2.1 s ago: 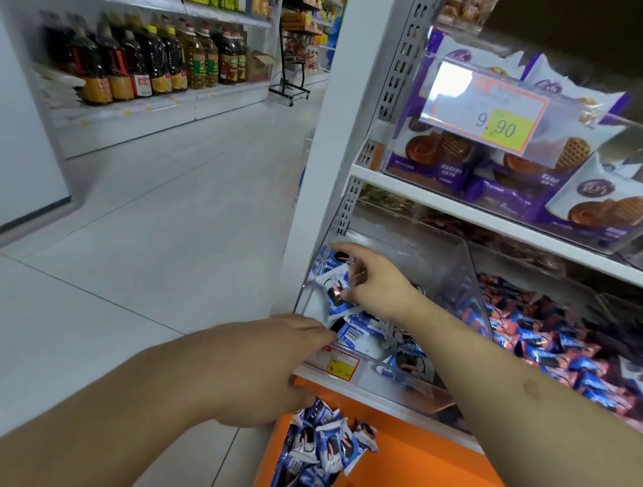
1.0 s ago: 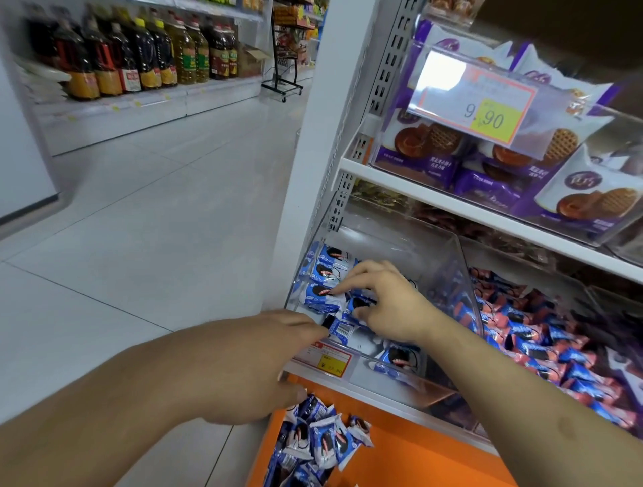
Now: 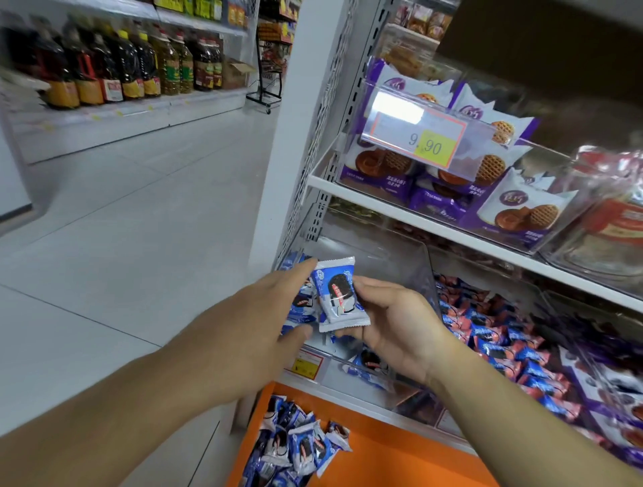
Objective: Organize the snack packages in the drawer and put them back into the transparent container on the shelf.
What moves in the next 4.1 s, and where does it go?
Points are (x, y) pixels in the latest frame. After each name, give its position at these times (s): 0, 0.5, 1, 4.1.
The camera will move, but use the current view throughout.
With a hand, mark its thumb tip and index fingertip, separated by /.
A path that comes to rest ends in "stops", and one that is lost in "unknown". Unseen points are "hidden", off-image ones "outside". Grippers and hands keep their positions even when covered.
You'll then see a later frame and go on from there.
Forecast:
blue and white cookie packet: (340, 294) (332, 334) (330, 336) (324, 335)
left hand: (325, 328)/(329, 251) (306, 353)/(323, 308) (307, 360)/(320, 328) (257, 411)/(251, 377)
right hand: (351, 287)/(325, 285) (341, 326)/(333, 324) (353, 317)/(343, 306) (332, 341)/(337, 330)

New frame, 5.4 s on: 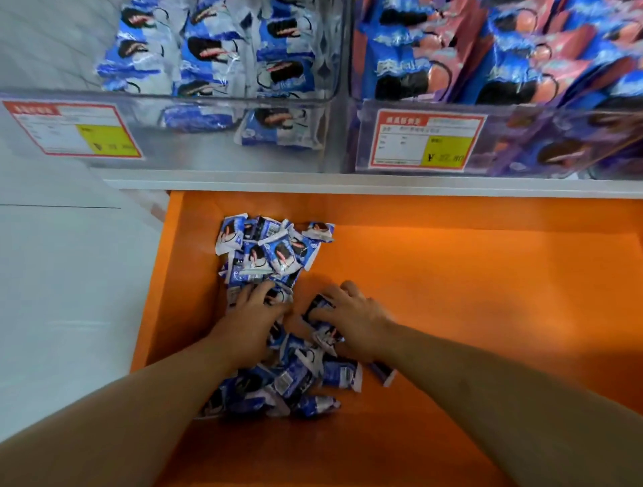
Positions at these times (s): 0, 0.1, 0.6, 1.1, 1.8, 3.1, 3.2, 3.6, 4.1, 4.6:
handful of blue cookie packets: (269, 298) (273, 298) (279, 303) outside outside outside outside outside outside outside
handful of blue cookie packets: (321, 316) (322, 316) (340, 303) hidden outside hidden hidden hidden hidden hidden
left hand: (273, 356)/(292, 301) (265, 343)/(291, 304) (278, 333)/(292, 300) unknown
right hand: (337, 344)/(309, 311) (336, 344)/(313, 311) (341, 323)/(324, 290) unknown

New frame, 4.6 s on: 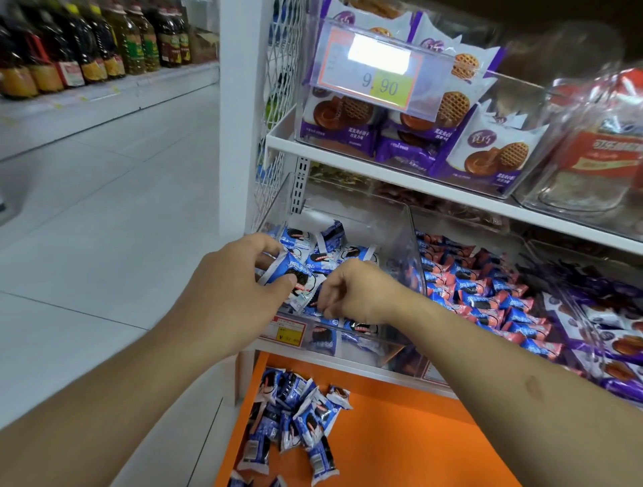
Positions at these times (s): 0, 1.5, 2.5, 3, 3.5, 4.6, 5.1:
blue and white cookie packet: (359, 255) (359, 255) (359, 255) (359, 255) (359, 255) (388, 249) (422, 277)
left hand: (294, 270)/(287, 243) (357, 328)/(364, 325) (366, 334)/(377, 298) (373, 329)/(381, 312) (365, 332)/(379, 307) (390, 257)/(378, 232) (427, 291)/(406, 252)
right hand: (339, 308)/(324, 311) (436, 320)/(419, 286) (440, 318)/(419, 286) (441, 320)/(420, 289) (442, 320)/(419, 288) (437, 317)/(418, 281) (422, 297)/(431, 289)

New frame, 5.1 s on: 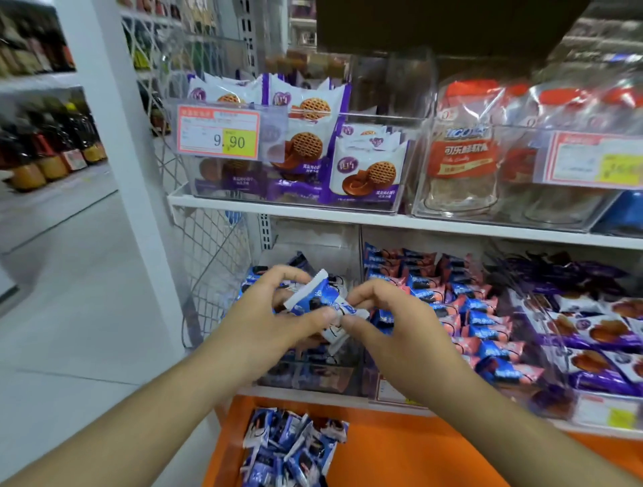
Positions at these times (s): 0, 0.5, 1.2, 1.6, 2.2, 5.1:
blue and white cookie packet: (320, 300) (321, 287) (334, 272) stops
dark blue cookie packet: (299, 263) (299, 263) (299, 263) (313, 265) (326, 299) (295, 272)
left hand: (337, 311)/(319, 277) (322, 295)/(319, 269) (338, 293)/(337, 265) (327, 276)/(319, 250) (334, 314)/(332, 296) unknown
right hand: (342, 317)/(349, 308) (364, 319)/(356, 276) (365, 321)/(358, 277) (364, 322)/(357, 278) (364, 322)/(356, 279) outside/(304, 464)

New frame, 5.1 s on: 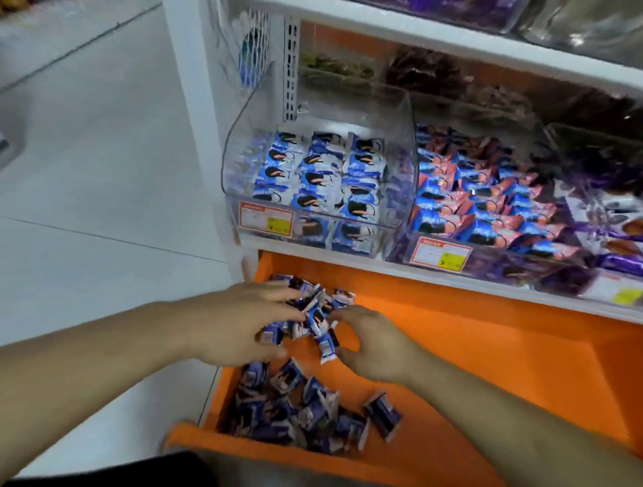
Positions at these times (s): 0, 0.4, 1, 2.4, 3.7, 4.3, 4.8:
bunch of blue and white cookie packets: (309, 304) (308, 305) (327, 307) (384, 242) (253, 164) (254, 168) (235, 180)
right hand: (335, 345)/(328, 313) (302, 329)/(315, 290) (313, 341)/(316, 287) (392, 270)/(400, 210) (278, 159)/(272, 140) (285, 185)/(242, 126) (278, 163)/(289, 144)

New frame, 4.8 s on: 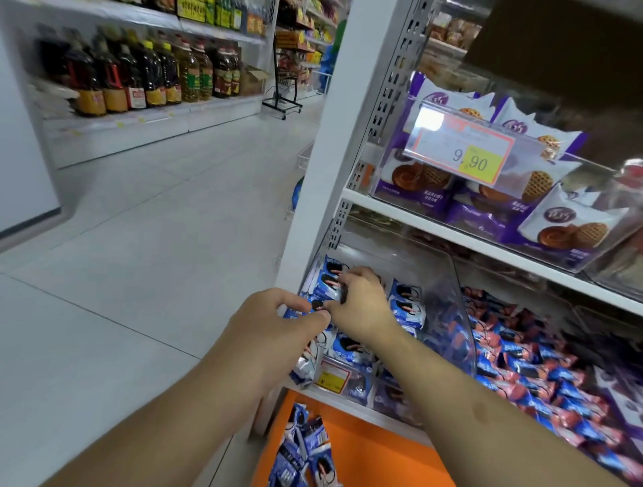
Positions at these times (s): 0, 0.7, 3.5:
bunch of blue and white cookie packets: (309, 341) (352, 337) hidden
small bunch of blue cookie packets: (304, 440) (304, 440) (387, 455)
left hand: (332, 305)/(322, 300) (367, 339)/(353, 296) outside/(404, 484)
right hand: (327, 301)/(339, 283) (357, 375)/(365, 332) outside/(381, 433)

